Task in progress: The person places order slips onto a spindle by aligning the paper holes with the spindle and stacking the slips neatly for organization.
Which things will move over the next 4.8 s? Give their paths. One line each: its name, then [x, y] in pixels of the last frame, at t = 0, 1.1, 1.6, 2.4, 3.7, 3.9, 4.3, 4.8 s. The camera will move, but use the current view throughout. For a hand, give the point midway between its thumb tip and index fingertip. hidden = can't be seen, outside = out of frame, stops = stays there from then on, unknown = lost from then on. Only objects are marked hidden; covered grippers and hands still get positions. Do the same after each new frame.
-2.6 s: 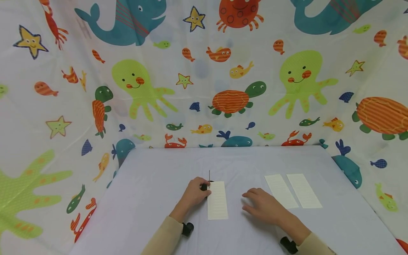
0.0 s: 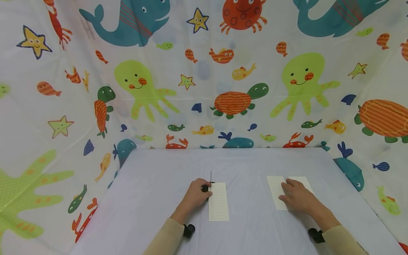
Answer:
white lined paper slip: [279, 193] [275, 195] [273, 195] [257, 191] [233, 181] [230, 180] [226, 181] [222, 180]
left hand: [208, 191] [208, 191] [208, 191] [208, 191] [207, 189] [207, 186] [204, 176] [205, 165]
right hand: [279, 193] [275, 193] [274, 192] [258, 188] [233, 181] [230, 181] [225, 181] [221, 181]

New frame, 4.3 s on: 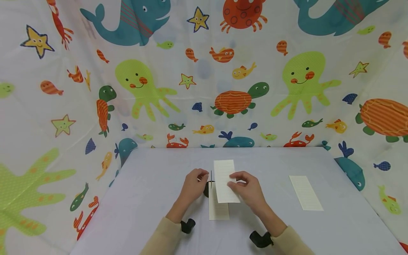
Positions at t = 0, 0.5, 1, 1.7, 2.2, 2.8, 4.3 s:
white lined paper slip: [225, 181] [221, 181] [219, 182] [218, 182] [217, 182] [218, 182] [217, 195]
left hand: [205, 176] [205, 164] [207, 166] [207, 165] [206, 165] [207, 167] [206, 179]
right hand: [226, 181] [221, 180] [220, 182] [218, 181] [218, 182] [218, 182] [219, 199]

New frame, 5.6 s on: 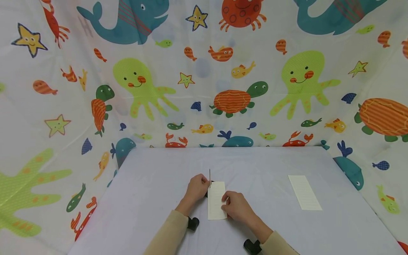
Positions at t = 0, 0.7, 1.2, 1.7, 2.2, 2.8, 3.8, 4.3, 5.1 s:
right hand: [219, 206] [219, 207] [225, 209] [233, 210] [247, 213] [262, 204] [292, 192] [301, 191] [302, 193]

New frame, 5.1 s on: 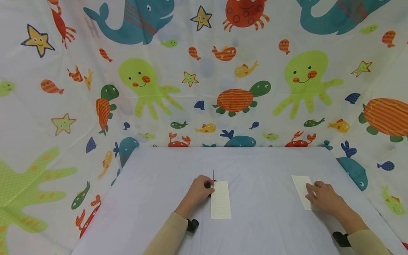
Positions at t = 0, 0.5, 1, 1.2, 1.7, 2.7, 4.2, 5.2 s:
white lined paper slip: [303, 192] [302, 191] [302, 193] [302, 192] [302, 191] [289, 192] [262, 191] [249, 189]
right hand: [305, 193] [305, 193] [304, 196] [304, 195] [304, 192] [289, 190] [262, 190] [249, 187]

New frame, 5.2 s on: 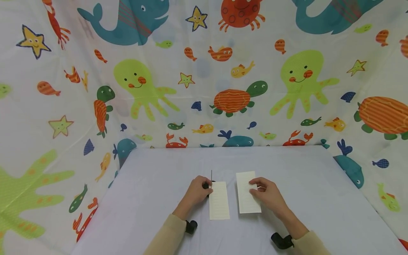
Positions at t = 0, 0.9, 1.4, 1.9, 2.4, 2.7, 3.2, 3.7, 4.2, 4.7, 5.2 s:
white lined paper slip: [247, 192] [237, 188] [232, 185] [227, 183] [222, 181] [220, 182] stops
left hand: [208, 188] [208, 189] [208, 189] [204, 182] [203, 167] [206, 163] stops
right hand: [247, 188] [236, 184] [232, 180] [227, 178] [221, 177] [219, 177] stops

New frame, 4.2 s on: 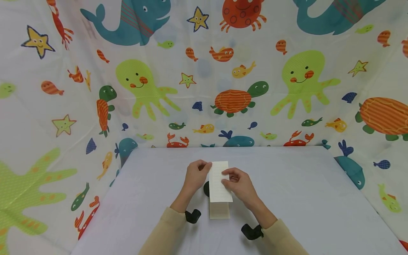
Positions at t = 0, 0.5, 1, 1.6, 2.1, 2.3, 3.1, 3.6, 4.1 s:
white lined paper slip: [219, 181] [219, 181] [219, 181] [219, 182] [219, 187] [219, 189] [218, 197] stops
left hand: [208, 165] [208, 166] [208, 166] [208, 167] [207, 173] [207, 175] [206, 182] stops
right hand: [219, 177] [219, 178] [219, 179] [219, 180] [219, 185] [218, 187] [220, 197] [221, 199] [223, 202]

